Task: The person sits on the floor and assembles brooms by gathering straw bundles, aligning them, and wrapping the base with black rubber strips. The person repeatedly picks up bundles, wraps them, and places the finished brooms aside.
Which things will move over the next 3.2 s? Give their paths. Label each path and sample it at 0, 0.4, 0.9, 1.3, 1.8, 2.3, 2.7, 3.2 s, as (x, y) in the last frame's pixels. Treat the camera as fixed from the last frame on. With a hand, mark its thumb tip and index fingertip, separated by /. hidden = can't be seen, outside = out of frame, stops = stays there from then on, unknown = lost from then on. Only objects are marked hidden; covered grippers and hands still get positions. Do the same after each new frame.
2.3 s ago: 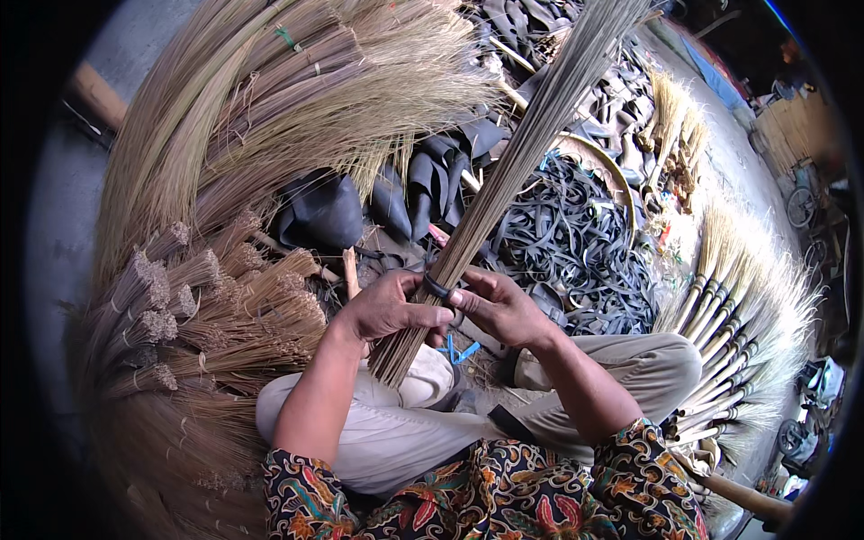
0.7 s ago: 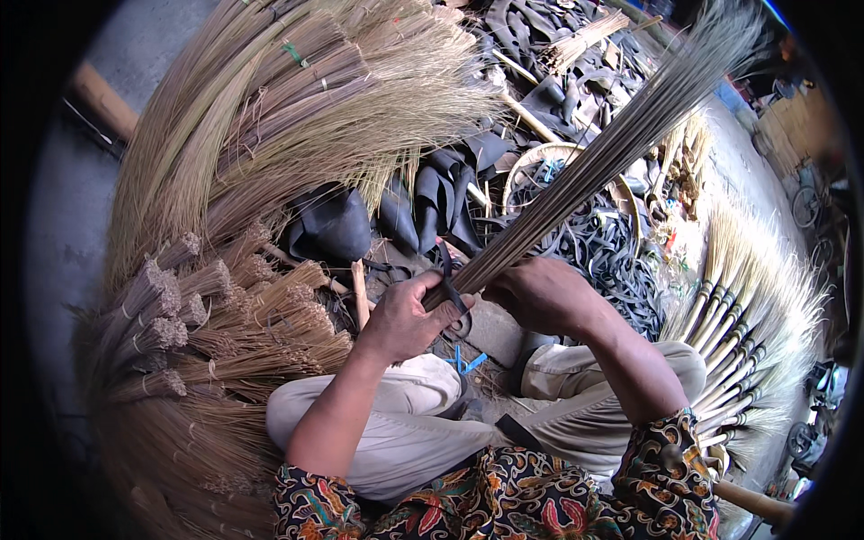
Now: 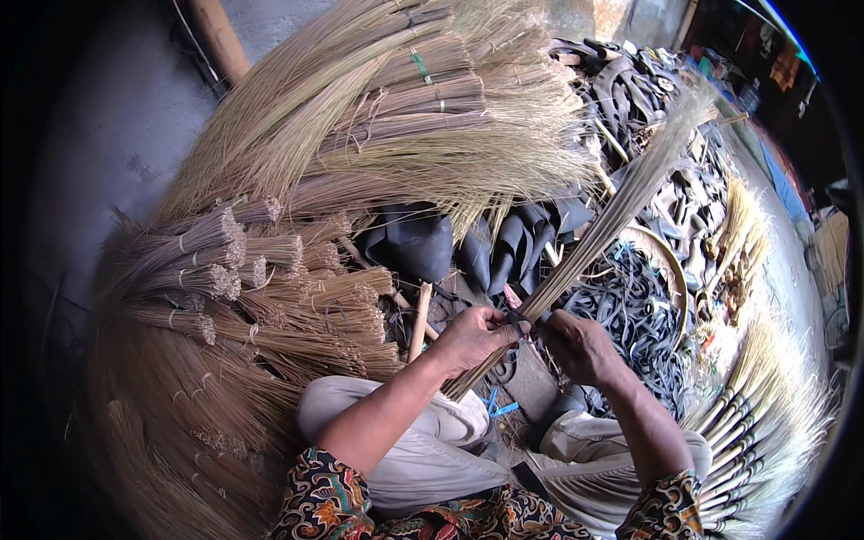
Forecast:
straw bundle: (587, 246) (548, 208) (567, 218) (473, 170) (557, 216) (527, 241) (543, 237) (652, 242)
black rubber strip: (518, 321) (504, 293) (512, 301) (512, 335) (582, 368) (558, 376) (572, 360) (587, 343)
left hand: (525, 326)/(517, 327) (517, 293)/(514, 298) (524, 308)/(518, 293) (529, 244)/(513, 272) (592, 256)/(566, 284) (574, 339)/(561, 351) (577, 345)/(561, 355) (618, 294)/(595, 272)
right hand: (541, 336)/(544, 332) (516, 315)/(530, 308) (537, 313)/(545, 297) (483, 377)/(493, 377) (535, 381)/(557, 340) (625, 342)/(622, 334) (603, 354)/(601, 342) (566, 355)/(567, 355)

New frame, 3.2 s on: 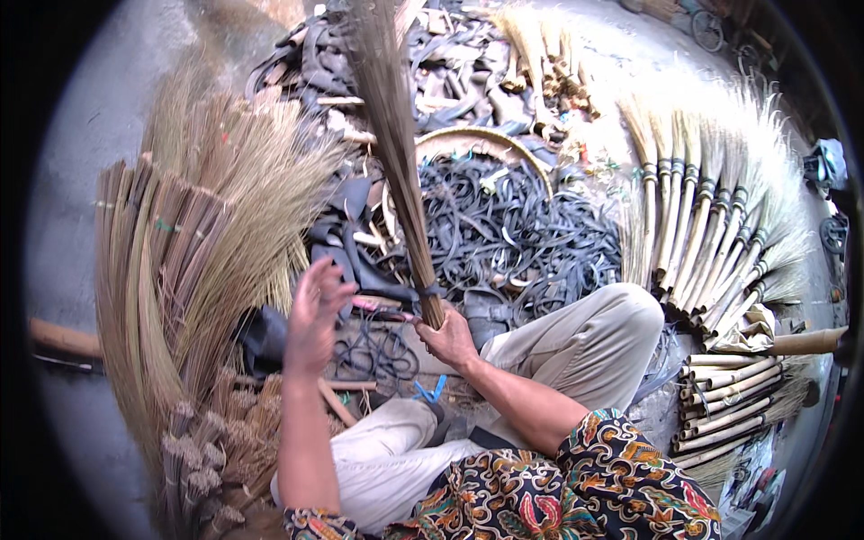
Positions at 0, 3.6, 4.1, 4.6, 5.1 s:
straw bundle: hidden (220, 309) (228, 336) (227, 336) (236, 331)
left hand: (328, 285)/(334, 265) (260, 347)/(271, 338) (237, 329)/(242, 323) (242, 329)/(254, 323) (259, 340)/(271, 341)
right hand: (417, 319)/(426, 315) (370, 423)/(348, 384) (373, 418)/(356, 378) (371, 408)/(357, 351) (366, 419)/(350, 370)

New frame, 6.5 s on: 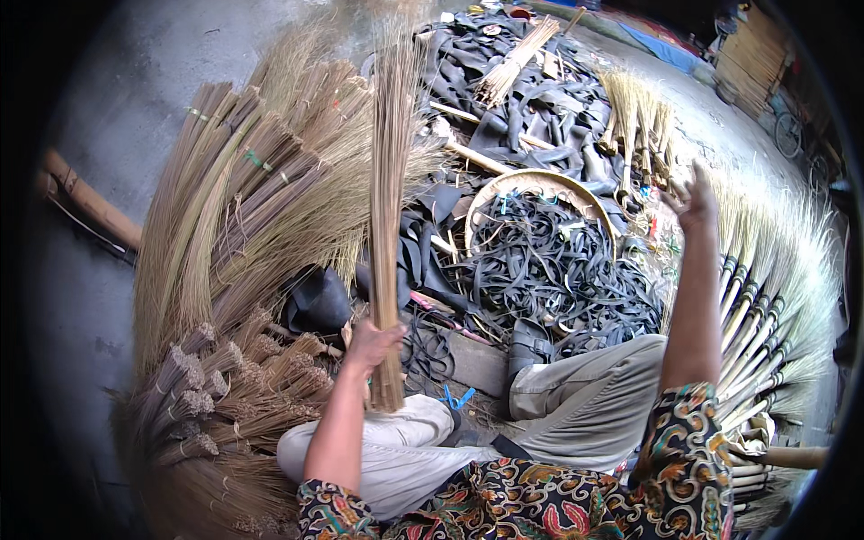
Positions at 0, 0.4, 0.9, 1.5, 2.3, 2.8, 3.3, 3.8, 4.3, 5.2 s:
straw bundle: (386, 229) (428, 288) (444, 310) (444, 311) (423, 280) (366, 235) (544, 251) (460, 246) (476, 258) (497, 201)
straw bundle: hidden hidden hidden hidden (704, 223) (627, 345) (656, 289) stops
left hand: (404, 329)/(398, 327) (453, 367)/(454, 366) (455, 366)/(455, 362) (448, 364)/(450, 361) (439, 345)/(432, 349) (399, 320)/(392, 319) (519, 370)/(509, 365) (490, 335)/(483, 316) (489, 345)/(484, 331) (469, 347)/(456, 336)
right hand: (696, 156)/(688, 172) (428, 352)/(440, 366) (446, 351)/(442, 351) (447, 353)/(443, 354) (678, 200)/(678, 222) (608, 393)/(611, 399) (624, 245)/(624, 215) (444, 314)/(445, 297) (449, 329)/(449, 314) (441, 283)/(441, 287)

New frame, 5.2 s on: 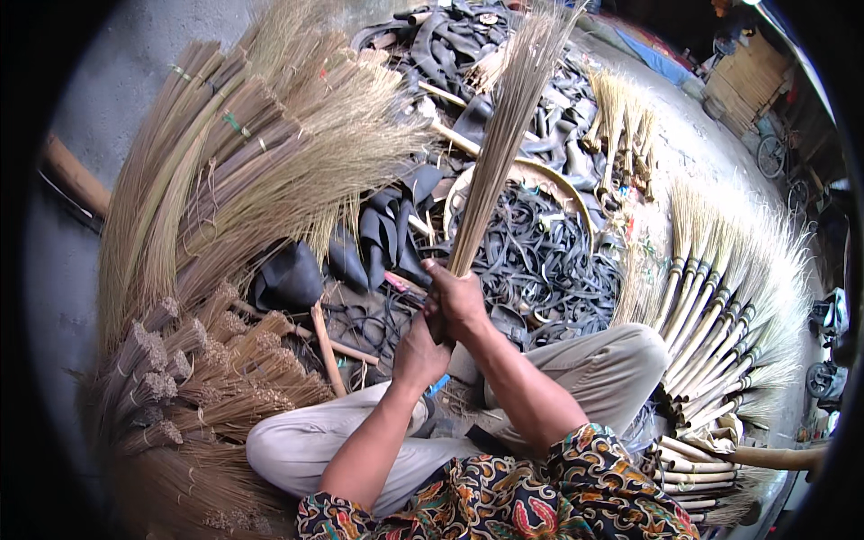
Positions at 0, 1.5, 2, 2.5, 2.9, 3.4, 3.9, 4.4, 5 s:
straw bundle: (489, 182) (372, 221) (386, 218) (443, 242) (424, 227) (406, 233) (375, 215) (433, 223) (404, 223)
black rubber strip: hidden (373, 307) (335, 306) (375, 347) (369, 326) (353, 321) (353, 324) (371, 328) (352, 319)
left hand: (449, 331)/(435, 320) (331, 315)/(321, 307) (330, 320)/(316, 293) (393, 375)/(383, 364) (384, 340)/(368, 335) (358, 336)/(354, 322) (358, 341)/(345, 326) (383, 342)/(370, 341) (350, 328)/(338, 312)
right hand: (426, 262)/(425, 267) (377, 318)/(369, 314) (337, 307)/(344, 293) (381, 330)/(382, 320) (388, 319)/(401, 313) (344, 313)/(353, 337) (419, 352)/(424, 354) (399, 319)/(408, 315) (360, 340)/(368, 352)

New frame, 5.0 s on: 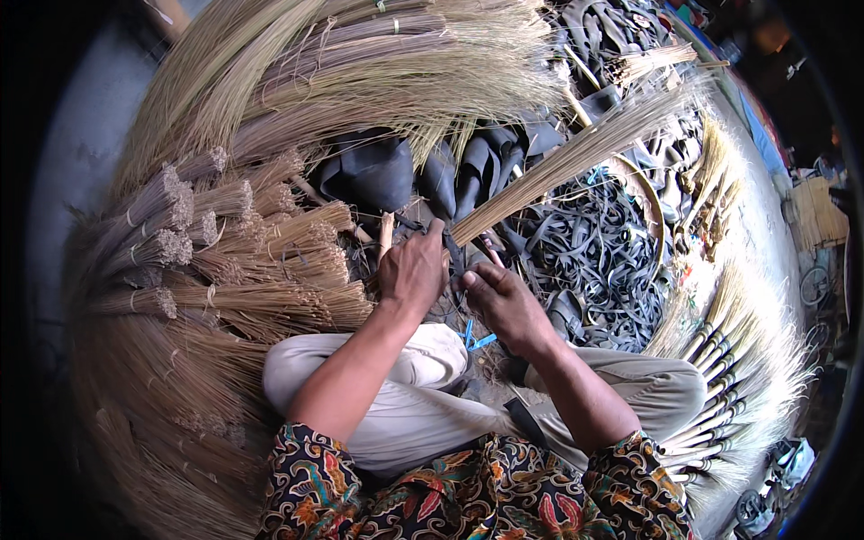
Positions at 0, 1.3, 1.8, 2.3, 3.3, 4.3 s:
straw bundle: (547, 175) (545, 186) (530, 160) (621, 208) (541, 132) (396, 110)
black rubber strip: (452, 248) (456, 257) (455, 253) (479, 273) (489, 223) (457, 256)
left hand: (439, 254)/(432, 232) (458, 272)/(443, 243) (465, 244)/(433, 246) (512, 295)/(499, 286) (490, 239)/(482, 233) (486, 208)/(474, 186)
right hand: (463, 277)/(460, 291) (482, 269)/(473, 279) (514, 323)/(523, 342) (517, 282)/(514, 271) (498, 252)/(505, 251) (440, 297)/(466, 273)

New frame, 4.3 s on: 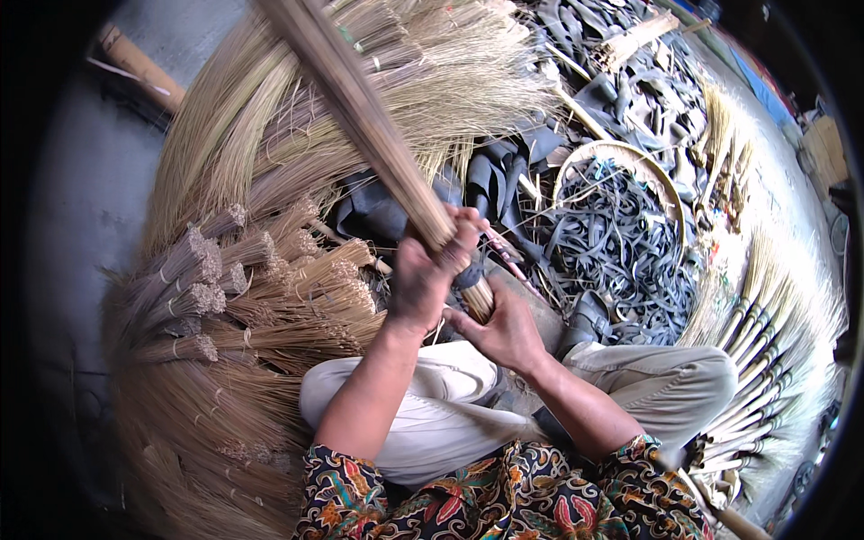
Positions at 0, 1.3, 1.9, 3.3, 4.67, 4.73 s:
straw bundle: (385, 148) (518, 126) (774, 122) hidden hidden hidden
black rubber strip: (467, 275) (549, 302) (772, 125) hidden hidden hidden
straw bundle: (706, 310) (706, 310) (706, 310) (647, 380) (772, 209) (755, 203)
left hand: (465, 230)/(458, 209) (586, 234)/(573, 237) (507, 211)/(509, 228) (468, 200)/(466, 207) (703, 273)/(692, 224) (699, 282)/(682, 208)
right hand: (449, 317)/(474, 291) (526, 315)/(541, 286) (818, 169)/(813, 167) (639, 374)/(652, 398) (789, 195)/(772, 187) (768, 183)/(753, 185)

